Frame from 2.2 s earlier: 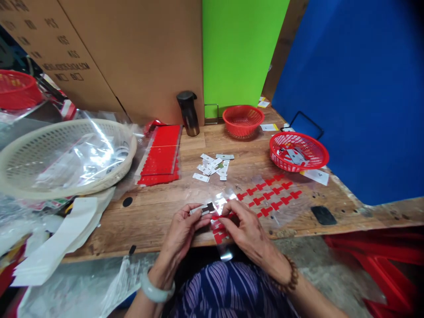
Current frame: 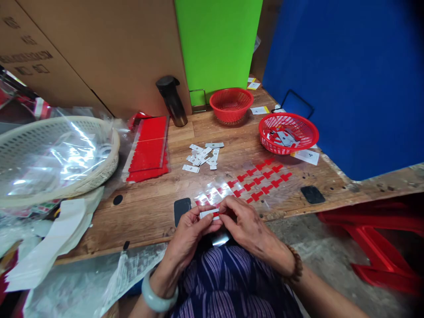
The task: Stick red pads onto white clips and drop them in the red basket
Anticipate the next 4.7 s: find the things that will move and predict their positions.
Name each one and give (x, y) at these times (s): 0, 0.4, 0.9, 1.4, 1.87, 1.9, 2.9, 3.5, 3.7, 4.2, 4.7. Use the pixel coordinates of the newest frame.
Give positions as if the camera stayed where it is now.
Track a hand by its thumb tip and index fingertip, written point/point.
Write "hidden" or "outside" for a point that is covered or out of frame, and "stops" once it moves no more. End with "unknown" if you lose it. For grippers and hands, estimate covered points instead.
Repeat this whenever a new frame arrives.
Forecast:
white clip: (209, 214) (206, 211) (204, 212) (204, 213) (205, 214) (205, 214) (203, 212) (201, 213) (201, 214) (202, 210) (286, 135)
left hand: (217, 215)/(216, 207) (215, 213)/(211, 206) (212, 213)/(208, 206) (212, 215)/(208, 207) (212, 215)/(208, 207) (212, 215)/(208, 207) (209, 213)/(206, 206) (208, 213)/(204, 207) (210, 213)/(206, 209) (210, 208)/(206, 202) (219, 209)/(219, 197)
right hand: (226, 216)/(222, 217) (222, 215)/(221, 220) (221, 212)/(218, 217) (221, 210)/(218, 213) (220, 210)/(218, 214) (220, 210)/(218, 214) (211, 214)/(211, 209) (214, 203)/(213, 213) (207, 212)/(211, 211) (212, 207)/(212, 210) (287, 134)/(291, 134)

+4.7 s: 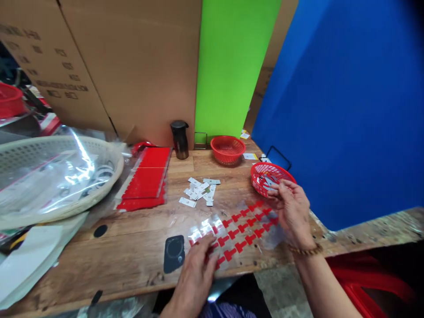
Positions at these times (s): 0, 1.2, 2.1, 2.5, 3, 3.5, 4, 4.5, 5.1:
white clip: (189, 192) (189, 192) (189, 192) (183, 191) (183, 196) (180, 233) (200, 258) (206, 262) (181, 225)
left hand: (214, 251)/(214, 236) (184, 235)/(187, 230) (177, 234)/(176, 230) (176, 236)/(175, 232) (175, 236)/(174, 232) (186, 237)/(188, 238) (203, 254)/(206, 264) (202, 264)/(200, 268) (185, 226)/(182, 224)
right hand: (272, 185)/(275, 183) (190, 204)/(189, 200) (192, 203)/(187, 199) (186, 193)/(185, 190) (187, 195)/(186, 197) (188, 248)/(183, 254) (207, 253)/(202, 245) (211, 261)/(207, 249) (201, 245)/(198, 247)

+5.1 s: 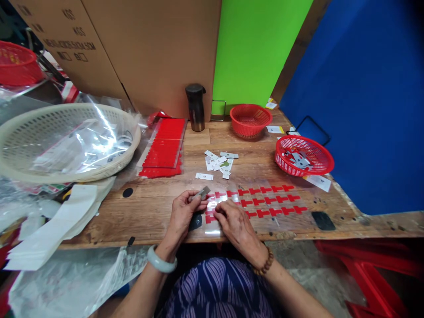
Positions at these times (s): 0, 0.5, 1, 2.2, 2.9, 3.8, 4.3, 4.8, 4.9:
white clip: (200, 194) (204, 195) (206, 197) (216, 216) (226, 228) (225, 226) (227, 225) (222, 221) (222, 220)
red pad: (209, 218) (209, 218) (211, 224) (227, 218) (228, 228) (228, 227) (226, 225) stops
left hand: (205, 195)/(202, 194) (208, 196)/(206, 194) (209, 198)/(207, 196) (216, 220)/(217, 211) (228, 233)/(226, 223) (227, 231)/(227, 222) (226, 225)/(226, 220) (227, 223)/(221, 217) (227, 223)/(220, 217)
right hand: (219, 213)/(217, 215) (219, 213)/(216, 213) (218, 216)/(212, 216) (235, 217)/(237, 221) (236, 228)/(236, 230) (235, 227)/(237, 228) (234, 225)/(236, 227) (233, 226)/(232, 228) (233, 226)/(232, 229)

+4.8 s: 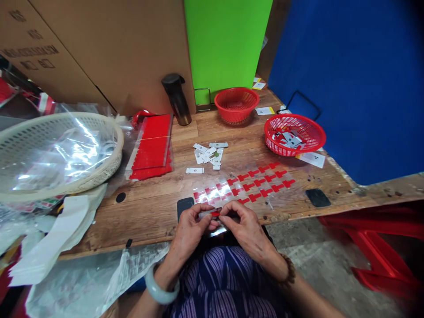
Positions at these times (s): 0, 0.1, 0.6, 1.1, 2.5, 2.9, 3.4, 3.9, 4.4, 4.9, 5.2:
red pad: (215, 214) (215, 214) (216, 215) (217, 216) (222, 217) (225, 217) (226, 218) hidden hidden hidden hidden
white clip: (195, 170) (195, 170) (195, 170) (195, 170) (195, 170) (195, 170) (195, 170) (195, 170) (195, 170) (190, 172) (184, 181)
left hand: (218, 214)/(213, 209) (218, 214)/(212, 209) (216, 215)/(212, 210) (216, 217)/(212, 211) (220, 218)/(216, 212) (223, 218)/(217, 212) (228, 216)/(225, 214) (209, 199)/(209, 191) (216, 209)/(229, 197) (195, 192)/(196, 185) (189, 184)/(190, 182)
right hand: (224, 216)/(223, 218) (224, 216)/(223, 219) (226, 213)/(224, 216) (225, 213)/(223, 216) (223, 207)/(222, 216) (222, 208)/(222, 217) (224, 222)/(226, 217) (284, 145)/(281, 147) (203, 172)/(199, 170) (202, 172)/(195, 171) (195, 191)/(188, 194)

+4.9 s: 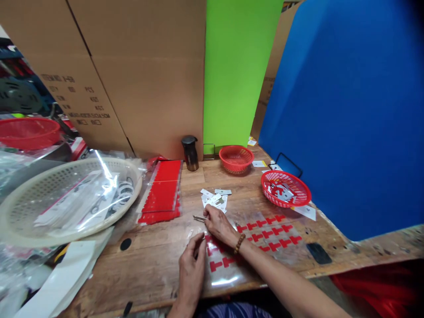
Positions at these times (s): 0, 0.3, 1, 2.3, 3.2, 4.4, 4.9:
white clip: (199, 219) (197, 230) (221, 256) (202, 226) (202, 227) (201, 242) (207, 252)
left hand: (205, 242)/(205, 234) (203, 235)/(202, 231) (224, 254)/(224, 261) (207, 226)/(206, 228) (204, 227)/(204, 227) (201, 245)/(200, 241) (213, 260)/(211, 245)
right hand: (210, 220)/(204, 218) (206, 242)/(200, 244) (225, 246)/(218, 243) (218, 240)/(216, 243) (219, 247)/(218, 252) (221, 251)/(223, 253) (226, 253)/(225, 254)

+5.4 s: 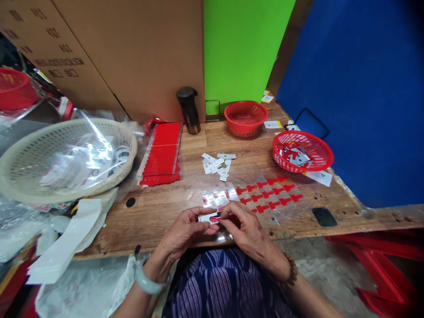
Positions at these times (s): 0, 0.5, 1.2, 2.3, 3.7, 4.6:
left hand: (216, 225)/(216, 211) (217, 225)/(218, 211) (216, 224)/(217, 212) (219, 216)/(214, 211) (216, 211)/(211, 206) (215, 214)/(211, 209)
right hand: (226, 219)/(223, 223) (225, 218)/(224, 222) (226, 219)/(224, 221) (223, 216)/(222, 217) (223, 210)/(222, 213) (222, 211)/(220, 213)

